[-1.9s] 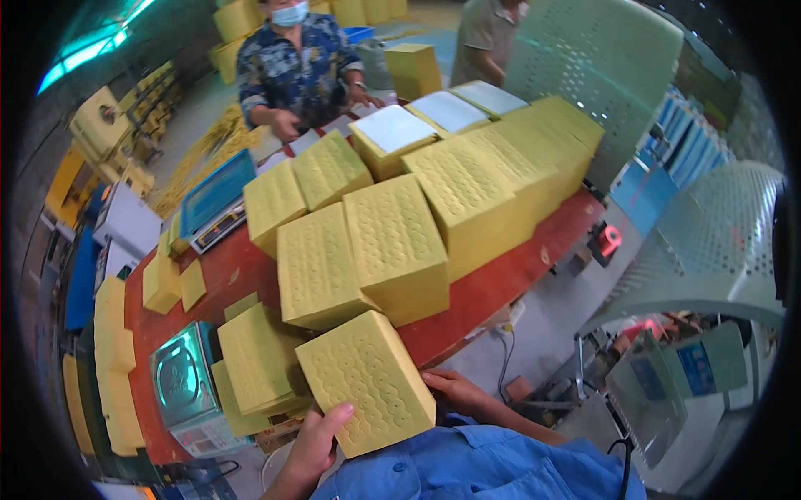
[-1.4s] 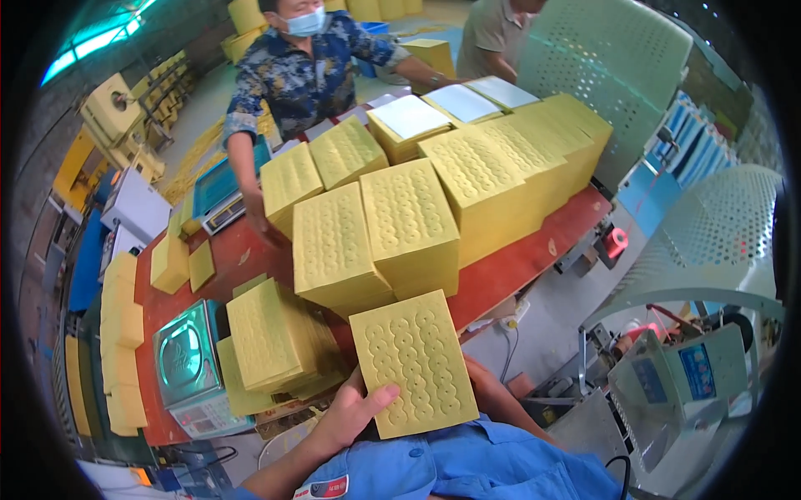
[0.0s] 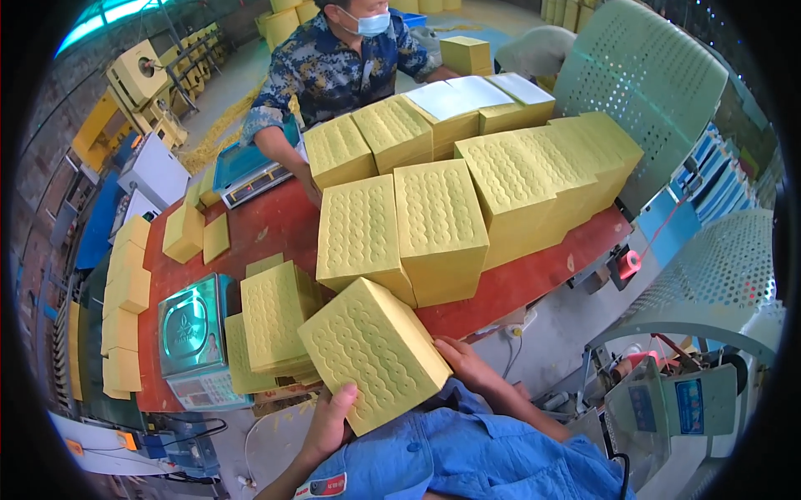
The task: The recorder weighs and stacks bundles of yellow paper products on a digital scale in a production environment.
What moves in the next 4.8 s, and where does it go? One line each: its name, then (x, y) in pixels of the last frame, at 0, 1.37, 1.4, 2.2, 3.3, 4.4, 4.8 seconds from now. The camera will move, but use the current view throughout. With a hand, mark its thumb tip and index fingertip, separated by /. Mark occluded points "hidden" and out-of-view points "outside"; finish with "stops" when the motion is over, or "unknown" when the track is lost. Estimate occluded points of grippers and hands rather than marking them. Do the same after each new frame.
row of tall yellow paper stacks: (494, 200) (493, 198) (494, 198) (487, 201) (486, 195) (464, 184) (461, 175)
left hand: (351, 386)/(357, 361) (302, 234)/(317, 237) (310, 234)/(325, 239) (339, 251)/(351, 257) (339, 247)/(348, 248) (329, 227)/(316, 235) (399, 454)/(379, 424)
right hand: (436, 342)/(428, 338) (629, 195)/(626, 196) (631, 192)/(625, 192) (627, 184)/(616, 183) (610, 163)/(598, 165) (585, 171)/(591, 173) (519, 290)/(511, 282)

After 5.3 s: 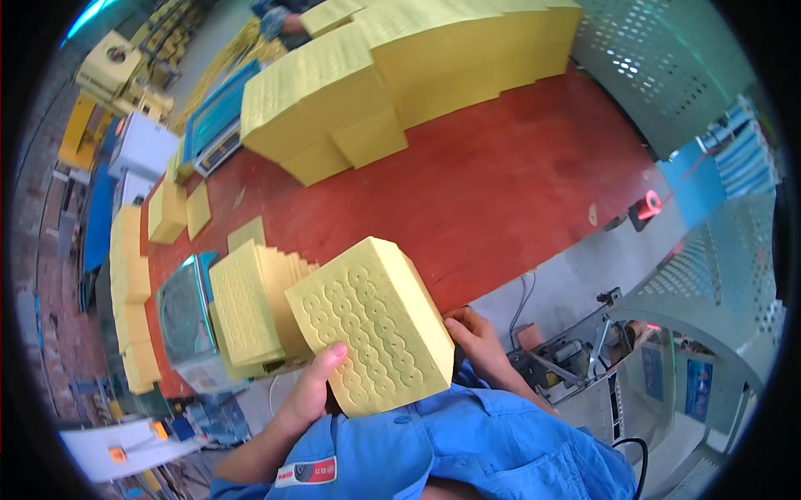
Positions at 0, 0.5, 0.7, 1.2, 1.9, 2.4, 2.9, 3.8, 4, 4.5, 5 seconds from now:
tall stack of embossed yellow paper: (370, 327) (514, 197) (552, 175) (570, 133) (592, 83) (599, 70) (573, 55) (573, 55) (573, 55) (573, 55) hidden
left hand: (344, 349)/(363, 324) (495, 189)/(503, 194) (517, 170)/(518, 175) (551, 177)/(544, 152) (597, 139)/(563, 105) (607, 123)/(572, 91) (621, 223)/(606, 165) (247, 265)/(233, 256) (256, 264)/(246, 257) (262, 278)/(243, 258) (203, 338)/(183, 319)
right hand: (450, 320)/(445, 320) (566, 235)/(552, 239) (590, 234)/(579, 219) (584, 183)/(610, 164) (556, 201)/(570, 180) (554, 203)/(559, 188) (550, 190)/(552, 179) (249, 249)/(231, 244) (254, 246)/(240, 244) (246, 246)/(232, 244) (189, 310)/(175, 307)

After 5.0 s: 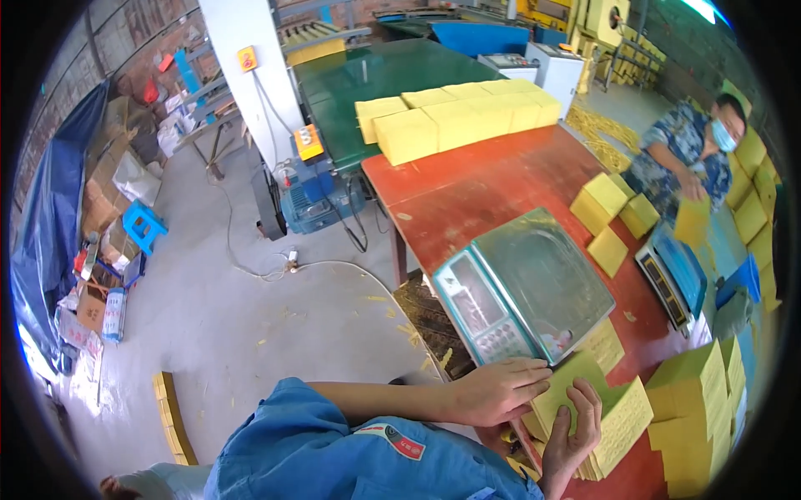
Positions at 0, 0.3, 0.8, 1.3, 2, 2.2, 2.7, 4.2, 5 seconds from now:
bundle of embossed yellow paper: (405, 136) (405, 136) (405, 136) (405, 136) (405, 136) (405, 136) (405, 136) (405, 136) (410, 214)
left hand: (523, 412)/(546, 387) (471, 365)/(484, 338) (410, 310)/(416, 287) (339, 211)/(339, 194) (313, 158)/(314, 146) (306, 156)/(310, 148) (307, 158)/(311, 151) (379, 141)/(389, 134) (402, 215)/(420, 187)
right hand: (566, 413)/(569, 393) (522, 367)/(522, 347) (481, 316)/(479, 296) (412, 240)/(408, 223) (319, 156)/(316, 139) (308, 156)/(308, 146) (313, 161)/(314, 149) (399, 165)/(407, 146) (410, 257)/(419, 255)

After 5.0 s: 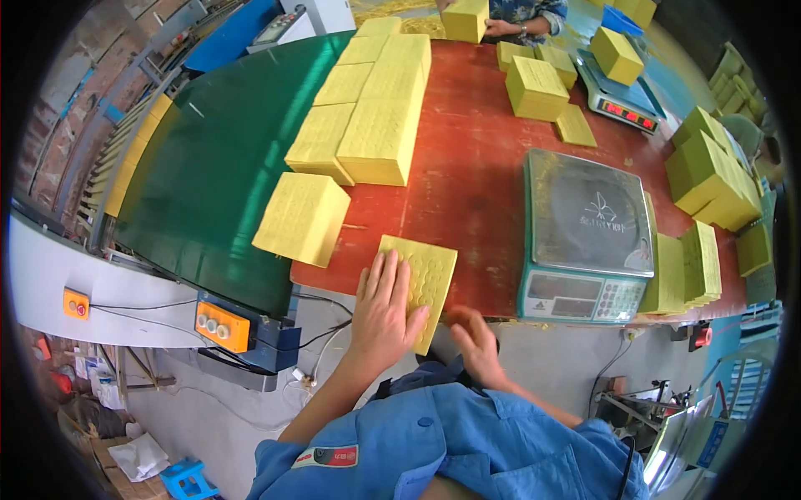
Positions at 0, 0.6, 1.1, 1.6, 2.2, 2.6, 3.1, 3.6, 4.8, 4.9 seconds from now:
bundle of embossed yellow paper: (413, 290) (496, 270) (623, 194) (636, 190) (656, 244) stops
bundle of embossed yellow paper: (377, 146) (377, 146) (377, 146) (377, 146) (377, 146) (391, 143) (436, 236) (453, 296) (672, 149) (667, 154)
left hand: (421, 307)/(402, 261) (433, 290)/(446, 268) (564, 201)/(582, 195) (607, 245)/(609, 211) (448, 156)/(448, 136) (381, 149)/(368, 131) (417, 253)/(411, 225) (423, 309)/(421, 292) (661, 134)/(631, 130) (661, 130)/(629, 128)
right hand: (455, 320)/(453, 305) (558, 309)/(552, 284) (645, 194)/(642, 178) (626, 222)/(626, 203) (480, 164)/(475, 151) (391, 132)/(399, 109) (448, 228)/(455, 194) (481, 313)/(494, 283) (704, 182)/(669, 161) (698, 176)/(663, 163)

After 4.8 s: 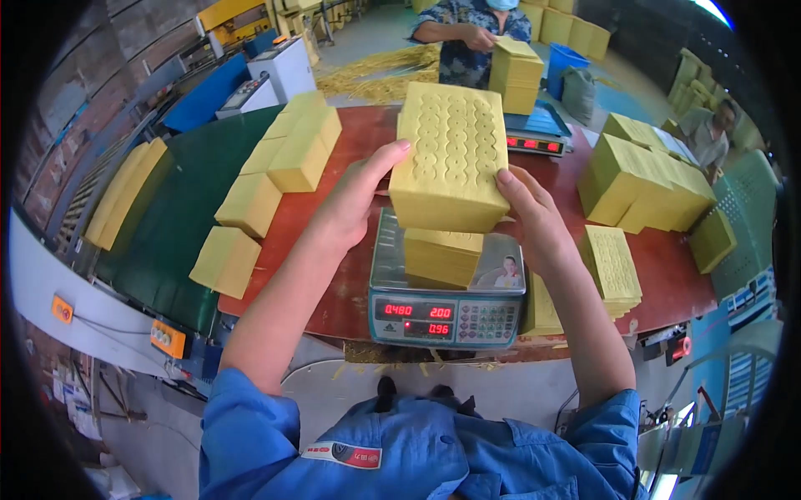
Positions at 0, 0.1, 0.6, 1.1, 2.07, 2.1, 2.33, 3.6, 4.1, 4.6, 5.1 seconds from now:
bundle of embossed yellow paper: (451, 156) (462, 163) (457, 177) (458, 177) (454, 169) stops
thin bunch of embossed yellow sheets: hidden hidden hidden hidden hidden hidden hidden hidden (454, 145) (450, 142) (448, 183)
left hand: (406, 147)/(420, 154) (421, 144)/(432, 154) (423, 157)/(436, 169) (413, 177)/(434, 180) (341, 228)/(373, 222) (338, 231)/(371, 224) (333, 242)/(368, 232) (438, 188)/(443, 167) (432, 188)/(439, 169) (439, 180)/(443, 172) (399, 218)/(385, 196)
right hand: (502, 174)/(490, 171) (509, 172)/(493, 176) (506, 186)/(494, 193) (526, 202)/(504, 198) (530, 257)/(512, 240) (530, 259)/(511, 243) (528, 268)/(507, 253) (515, 248)/(493, 233) (494, 193)/(495, 172) (496, 181)/(497, 174) (499, 233)/(500, 221)

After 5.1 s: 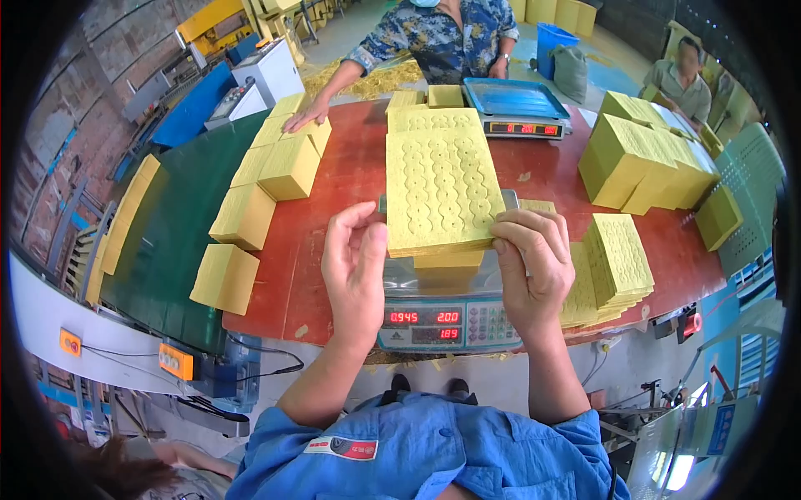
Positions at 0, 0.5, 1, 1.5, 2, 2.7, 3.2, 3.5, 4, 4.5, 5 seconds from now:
thin bunch of embossed yellow sheets: (442, 187) (470, 207) (622, 244) (618, 249) stops
thin bunch of embossed yellow sheets: hidden hidden hidden hidden hidden hidden hidden (439, 153) (443, 149) (438, 167) (453, 221)
left hand: (391, 233)/(374, 208) (427, 247)/(426, 230) (599, 256)/(598, 256) (599, 259)/(594, 263) (594, 265)/(589, 271) (369, 269)/(369, 275) (370, 236)/(370, 240) (409, 198)/(408, 182) (419, 195)/(418, 187) (391, 211)/(387, 203) (415, 251)/(419, 255)
right hand: (502, 238)/(503, 227) (529, 251)/(537, 239) (648, 270)/(651, 262) (643, 270)/(643, 263) (643, 275)/(646, 265) (492, 260)/(486, 248) (483, 246)/(478, 230) (483, 198)/(482, 182) (477, 193)/(478, 183) (481, 212)/(483, 206) (506, 250)/(512, 231)

